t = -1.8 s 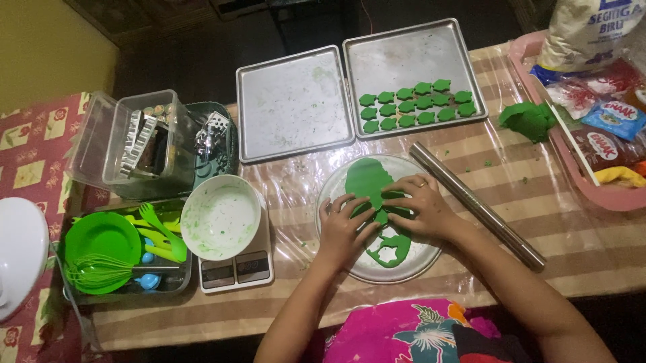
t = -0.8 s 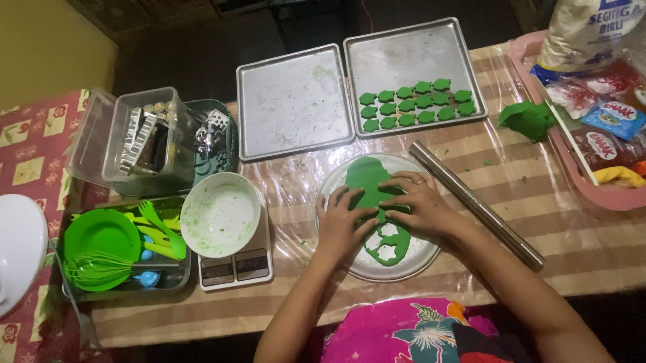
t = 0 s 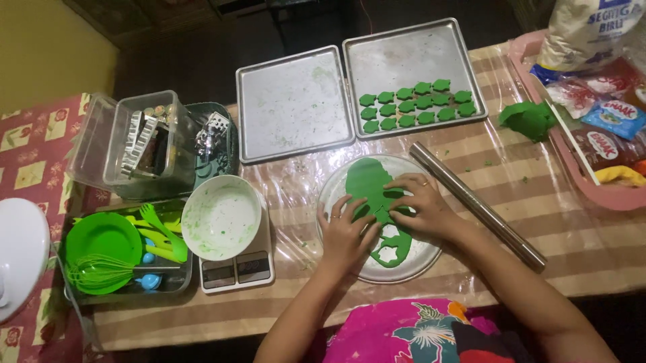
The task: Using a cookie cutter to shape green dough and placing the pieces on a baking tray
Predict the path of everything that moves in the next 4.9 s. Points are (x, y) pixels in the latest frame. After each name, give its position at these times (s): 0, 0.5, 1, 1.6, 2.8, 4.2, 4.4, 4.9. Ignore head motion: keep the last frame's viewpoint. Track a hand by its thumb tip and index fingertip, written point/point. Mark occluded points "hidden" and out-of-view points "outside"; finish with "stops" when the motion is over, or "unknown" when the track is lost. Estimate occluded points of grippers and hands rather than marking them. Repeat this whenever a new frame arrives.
left hand: (378, 224)/(373, 220) (381, 224)/(373, 218) (381, 224)/(376, 219) (392, 238)/(390, 233) (402, 249)/(392, 218) (394, 239)/(391, 217) (392, 237)/(387, 223) (378, 229)/(377, 223)
right hand: (389, 213)/(390, 211) (384, 222)/(385, 212) (384, 223)/(387, 211) (388, 220)/(396, 217) (392, 204)/(392, 194) stops

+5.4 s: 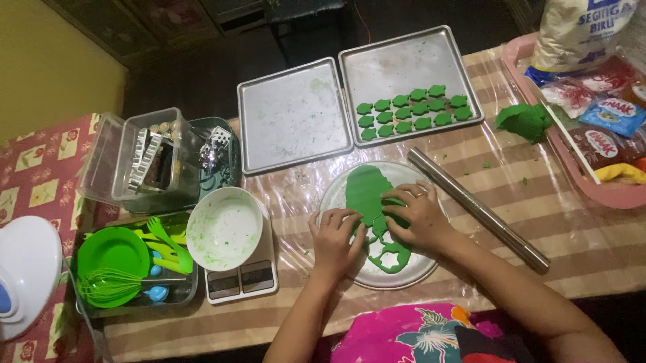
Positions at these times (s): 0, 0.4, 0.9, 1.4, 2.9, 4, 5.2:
small metal cookie cutter: (369, 233) (368, 233) (368, 233) (368, 233) (374, 227) (376, 221) (377, 220)
left hand: (362, 225)/(360, 218) (371, 230)/(369, 228) (373, 234)/(373, 233) (374, 234)/(373, 232) (375, 236)/(375, 226) (388, 248)/(368, 207) (374, 233)/(368, 206)
right hand: (385, 218)/(383, 211) (385, 218)/(382, 215) (389, 218)/(384, 213) (387, 218)/(384, 214) (380, 231)/(378, 221) stops

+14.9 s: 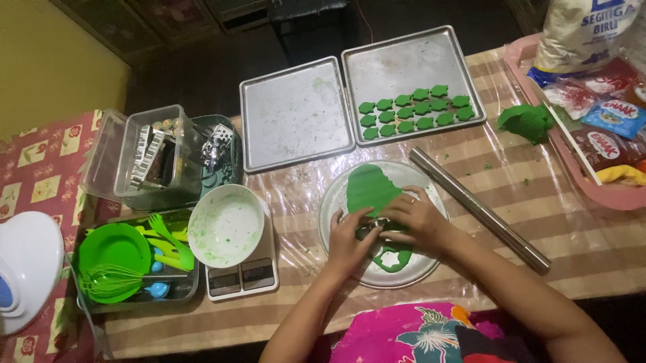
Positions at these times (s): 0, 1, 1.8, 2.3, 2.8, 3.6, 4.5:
small metal cookie cutter: (382, 223) (382, 224) (380, 222) (377, 220) (369, 228) stops
left hand: (382, 231)/(373, 208) (379, 231)/(377, 222) (379, 229)/(371, 214) (375, 227)/(366, 208) (385, 235)/(368, 203) (381, 241)/(383, 212) (385, 242)/(380, 208)
right hand: (379, 236)/(378, 218) (385, 228)/(384, 219) (382, 233)/(379, 218) (382, 229)/(381, 213) (380, 238)/(374, 227) stops

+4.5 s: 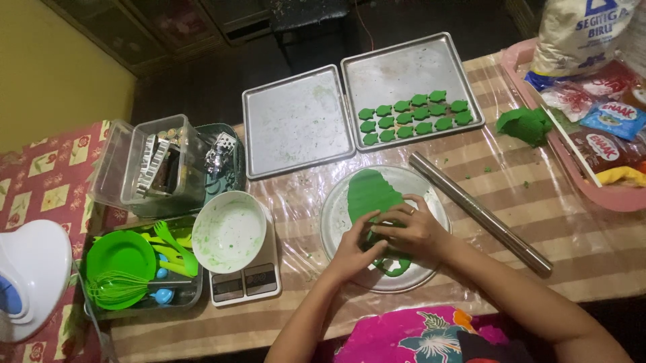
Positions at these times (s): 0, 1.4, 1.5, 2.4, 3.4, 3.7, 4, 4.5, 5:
small metal cookie cutter: (371, 234) (373, 232) (376, 235) (376, 236) (384, 221) (379, 221) stops
small cut piece of green dough: hidden (371, 225) (373, 225) hidden (347, 212) (365, 226) (370, 233) (371, 231) (365, 225)
left hand: (385, 245)/(380, 211) (368, 227)/(368, 210) (366, 226)/(366, 209) (372, 230)/(374, 212) (351, 220)/(343, 204) (372, 234)/(368, 212) (378, 241)/(374, 215) (377, 238)/(372, 220) (381, 243)/(373, 215)
right hand: (378, 242)/(372, 231) (383, 239)/(379, 240) (382, 237)/(378, 237) (376, 247)/(373, 239) (382, 232)/(383, 213) (386, 230)/(383, 213) (383, 233)/(386, 222) (383, 236)/(384, 225) (384, 237)/(385, 228)

